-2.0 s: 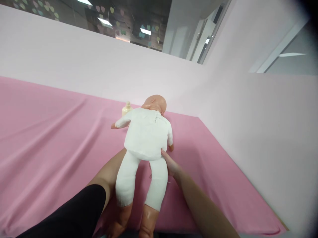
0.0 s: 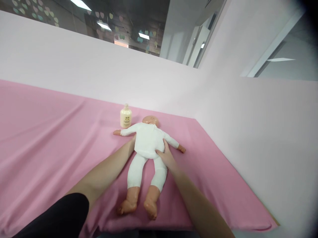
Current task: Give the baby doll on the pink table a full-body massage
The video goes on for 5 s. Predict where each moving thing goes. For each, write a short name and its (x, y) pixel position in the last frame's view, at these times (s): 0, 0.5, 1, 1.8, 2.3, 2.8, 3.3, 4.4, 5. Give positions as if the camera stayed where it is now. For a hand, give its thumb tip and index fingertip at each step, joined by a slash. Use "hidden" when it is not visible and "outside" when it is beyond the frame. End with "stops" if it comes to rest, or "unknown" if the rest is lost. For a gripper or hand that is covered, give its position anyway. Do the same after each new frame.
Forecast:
right hand: (156, 149)/(164, 138) (156, 151)/(161, 137) (150, 157)/(149, 144) (150, 157)/(149, 144) (152, 156)/(146, 150) (150, 149)/(153, 140) (147, 140)/(146, 130) (149, 140)/(151, 131) (165, 136)/(167, 134)

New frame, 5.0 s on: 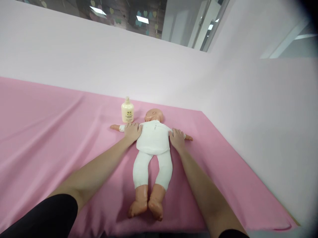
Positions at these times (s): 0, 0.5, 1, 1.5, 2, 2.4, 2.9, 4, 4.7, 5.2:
left hand: (141, 125)/(139, 127) (149, 130)/(150, 122) (147, 128)/(150, 122) (149, 129)/(151, 122) (157, 136)/(163, 134) (154, 131)/(159, 128) (150, 129)/(151, 122) (150, 129)/(150, 121) (150, 130)/(149, 121) (152, 144)/(151, 141)
right hand: (170, 132)/(172, 128) (157, 133)/(160, 125) (149, 141)/(148, 146) (159, 133)/(157, 138) (157, 132)/(155, 125) (153, 138)/(159, 130) (148, 143)/(144, 142) (154, 136)/(152, 128) (153, 140)/(160, 131) (148, 154)/(148, 143)

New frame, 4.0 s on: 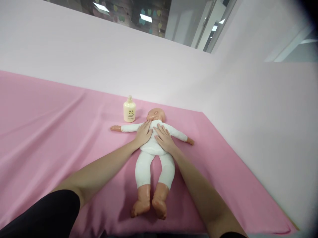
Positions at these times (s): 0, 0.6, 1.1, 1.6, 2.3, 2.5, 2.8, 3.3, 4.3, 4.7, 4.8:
left hand: (151, 129)/(151, 121) (151, 130)/(151, 121) (153, 144)/(153, 140) (158, 149)/(157, 148) (155, 141)/(155, 141) (155, 139)/(155, 142) (156, 138)/(155, 141) (156, 135)/(157, 135) (157, 133)/(158, 132) stops
right hand: (155, 136)/(154, 128) (154, 140)/(162, 131) (149, 153)/(150, 143) (162, 149)/(159, 147) (163, 141)/(159, 142) (163, 141)/(159, 142) (162, 140)/(159, 141) (161, 136)/(159, 133) (162, 133)/(159, 131) stops

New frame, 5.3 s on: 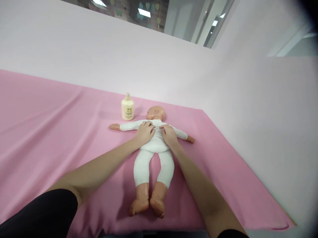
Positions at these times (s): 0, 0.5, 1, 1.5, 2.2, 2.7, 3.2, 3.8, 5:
left hand: (154, 129)/(155, 128) (156, 135)/(155, 133) (152, 146)/(154, 143) (150, 141)/(152, 141) (150, 137)/(153, 133) (151, 131)/(153, 130) (152, 129)/(153, 125) (156, 140)/(152, 141) (158, 134)/(157, 131)
right hand: (163, 129)/(160, 127) (161, 135)/(159, 132) (166, 143)/(159, 142) (166, 138)/(160, 136) (165, 134)/(161, 133) (164, 131)/(160, 128) (166, 130)/(164, 125) (160, 140)/(159, 139) (161, 134)/(158, 129)

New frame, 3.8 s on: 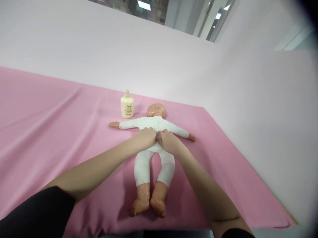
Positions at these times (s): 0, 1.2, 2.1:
left hand: (156, 138)/(152, 140) (158, 132)/(158, 129) (156, 129)/(157, 126)
right hand: (160, 138)/(160, 138) (162, 132)/(159, 127) (161, 129)/(160, 125)

